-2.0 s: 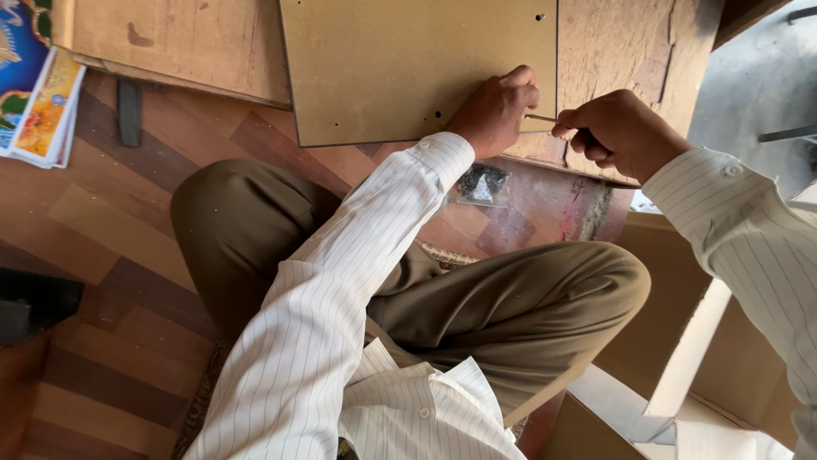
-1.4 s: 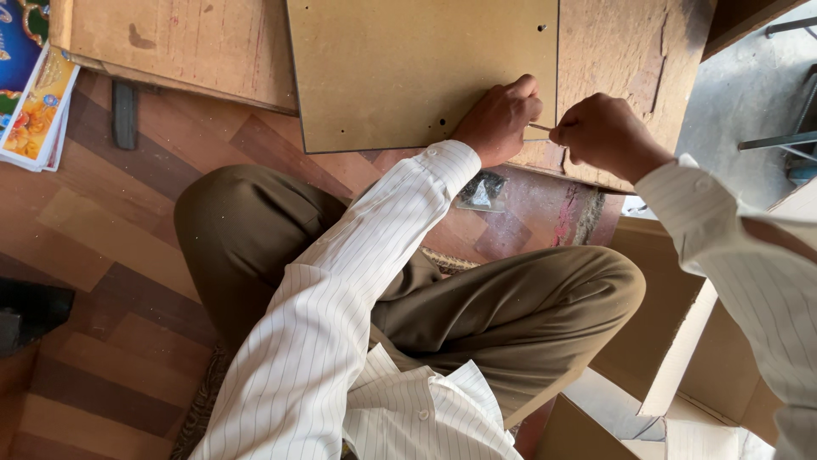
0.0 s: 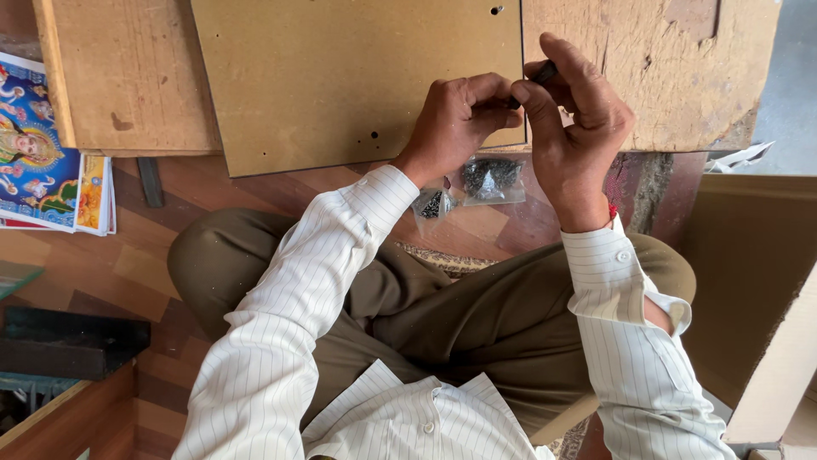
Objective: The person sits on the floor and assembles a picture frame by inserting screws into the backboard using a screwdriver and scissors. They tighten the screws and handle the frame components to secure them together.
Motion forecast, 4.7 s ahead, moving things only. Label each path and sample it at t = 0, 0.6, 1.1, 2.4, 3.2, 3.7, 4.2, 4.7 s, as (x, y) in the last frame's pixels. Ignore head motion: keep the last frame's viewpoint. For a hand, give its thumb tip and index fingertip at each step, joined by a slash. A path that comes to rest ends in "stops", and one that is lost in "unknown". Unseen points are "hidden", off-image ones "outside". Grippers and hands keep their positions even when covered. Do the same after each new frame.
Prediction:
black-handled screwdriver: (534, 82) (536, 88) (534, 89) (613, 66) (626, 66) (664, 60) stops
left hand: (518, 117)/(514, 104) (517, 118)/(515, 106) (518, 120)/(515, 106) (480, 118)/(480, 116) (479, 120)/(477, 107) (479, 126)/(479, 120) (481, 114)/(471, 112) (484, 105)/(473, 103)
right hand: (519, 83)/(547, 41) (511, 88)/(539, 59) (519, 87)/(540, 62) (604, 74)/(619, 19) (614, 52)/(628, 22) (648, 49)/(663, 26) stops

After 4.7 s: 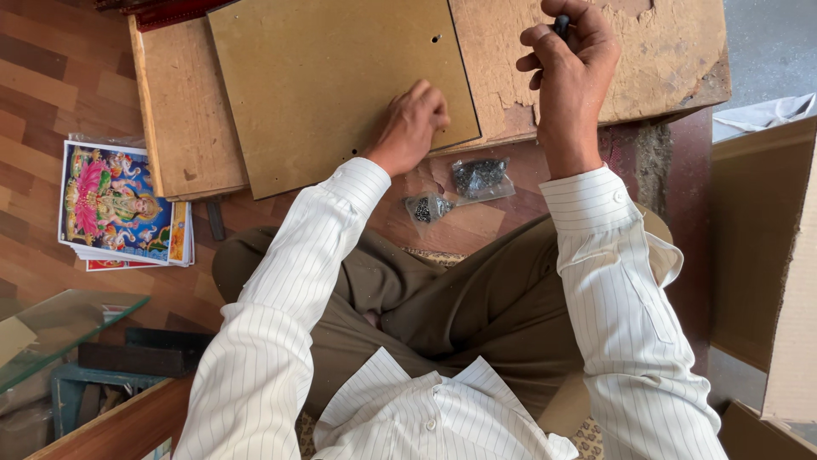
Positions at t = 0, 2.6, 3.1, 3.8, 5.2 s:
left hand: (445, 111)/(434, 110) (288, 347)/(273, 335) (297, 351)/(279, 339) (255, 343)/(247, 337) (412, 148)/(422, 140)

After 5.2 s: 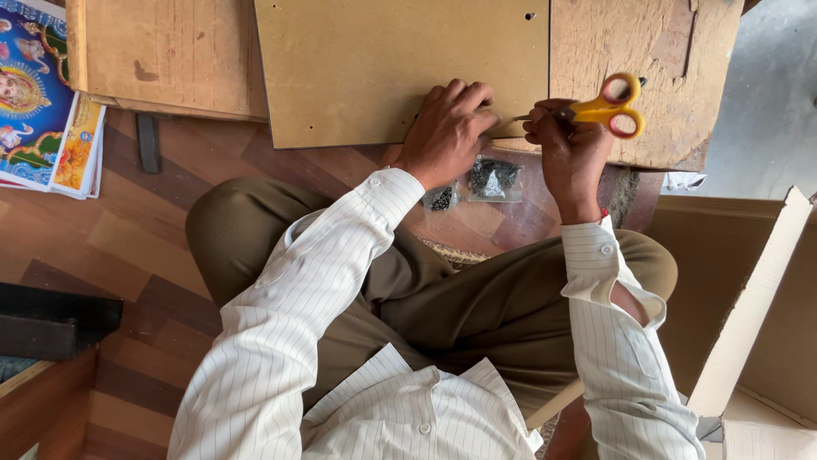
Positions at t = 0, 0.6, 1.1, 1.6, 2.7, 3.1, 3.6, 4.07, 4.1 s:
yellow-handled scissors: (585, 112) (572, 146) (564, 165) (506, 137) (569, 152) (563, 157) (559, 147) (572, 142) (571, 140)
left hand: (475, 133)/(490, 128) (486, 133)/(494, 121) (498, 110)/(500, 113) (472, 90)/(472, 98) (501, 155)/(503, 147) (487, 138)/(493, 130) stops
right hand: (542, 116)/(539, 109) (533, 125)/(536, 117) (561, 154)/(547, 132) (523, 161)/(514, 152) (562, 143)/(564, 136) (545, 144)/(543, 148) (547, 129)/(538, 139) (562, 121)/(552, 126) (555, 125)/(550, 132)

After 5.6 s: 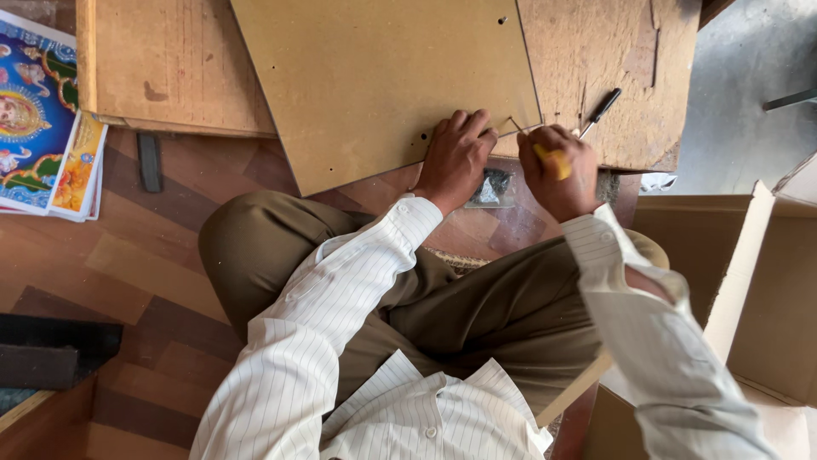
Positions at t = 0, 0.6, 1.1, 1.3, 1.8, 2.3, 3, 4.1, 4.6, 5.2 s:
yellow-handled scissors: (544, 152) (542, 144) (553, 121) (558, 123) (548, 143) (518, 163) (544, 144) (541, 129) (544, 154) (540, 144)
left hand: (477, 149)/(490, 136) (481, 148)/(491, 136) (481, 149)/(491, 139) (480, 149)/(489, 139) (483, 145)/(492, 133) (486, 146)/(494, 130) (484, 148)/(493, 133) (485, 145)/(493, 139) (487, 131)/(496, 124) (487, 132)/(497, 129)
right hand: (528, 135)/(532, 144) (528, 127)/(535, 135) (533, 115)/(533, 128) (539, 113)/(530, 119) (531, 132)/(525, 143) (513, 138)/(515, 136) (530, 126)/(520, 128) (530, 109)/(526, 121) (524, 127)/(529, 136) (529, 125)/(529, 124)

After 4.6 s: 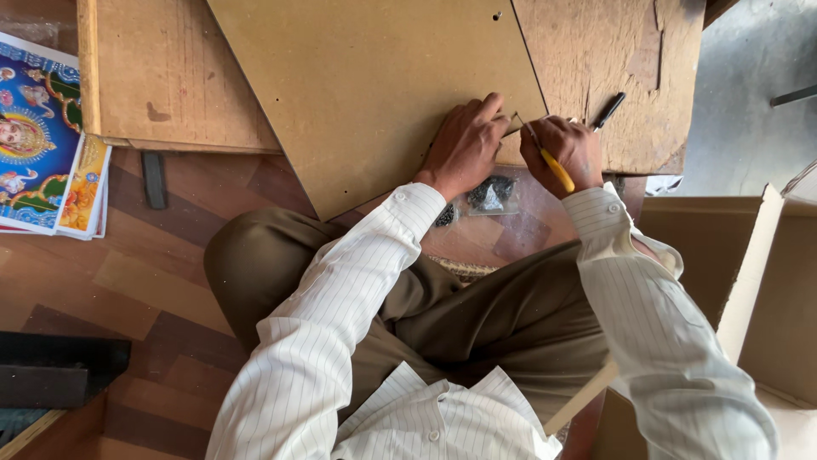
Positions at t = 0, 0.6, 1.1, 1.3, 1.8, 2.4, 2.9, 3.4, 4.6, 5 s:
brown frame backboard: (377, 77) (372, 75) (372, 75) (372, 75) (372, 75) (372, 75) (372, 75) (372, 75) (376, 52) (366, 63)
yellow-handled scissors: (548, 157) (544, 148) (558, 121) (577, 121) (582, 109) (580, 102) (564, 101) (562, 144) (551, 135) (548, 147)
left hand: (489, 136)/(499, 129) (489, 136)/(499, 133) (490, 136)/(500, 130) (488, 137)/(500, 130) (487, 138)/(498, 133) (489, 137)/(498, 135) (487, 138)/(498, 134) (485, 138)/(501, 127) (512, 91)/(529, 44) (514, 95)/(517, 65)
right hand: (526, 131)/(532, 139) (532, 129)/(531, 127) (532, 121)/(536, 127) (541, 108)/(535, 116) (546, 103)/(540, 110) (539, 100)/(534, 111) (532, 102)/(528, 112) (538, 128)/(532, 135) (533, 116)/(522, 119) (525, 122)/(518, 127)

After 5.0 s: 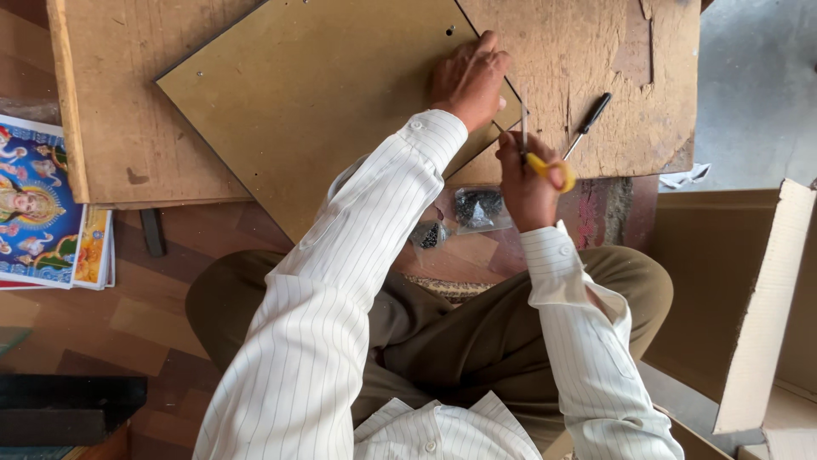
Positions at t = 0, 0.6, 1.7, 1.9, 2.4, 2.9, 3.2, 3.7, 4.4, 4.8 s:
yellow-handled scissors: (532, 157) (540, 136) (539, 112) (531, 121) (541, 103) (537, 103) (544, 92) (617, 70) (620, 78) (620, 78)
left hand: (498, 103)/(497, 73) (494, 103)/(509, 67) (493, 96)/(512, 70) (497, 100)/(510, 73) (502, 105)/(514, 63) (497, 108)/(511, 61) (491, 108)/(505, 56) (490, 114)/(498, 60) (484, 104)/(490, 80) (489, 103)/(493, 80)
right hand: (505, 134)/(500, 139) (513, 124)/(509, 131) (512, 114)/(513, 122) (509, 117)/(516, 126) (513, 113)/(514, 121) (509, 112)/(512, 122) (516, 102)/(518, 108) (596, 81)/(604, 81) (546, 130)/(544, 124) (509, 123)/(509, 122)

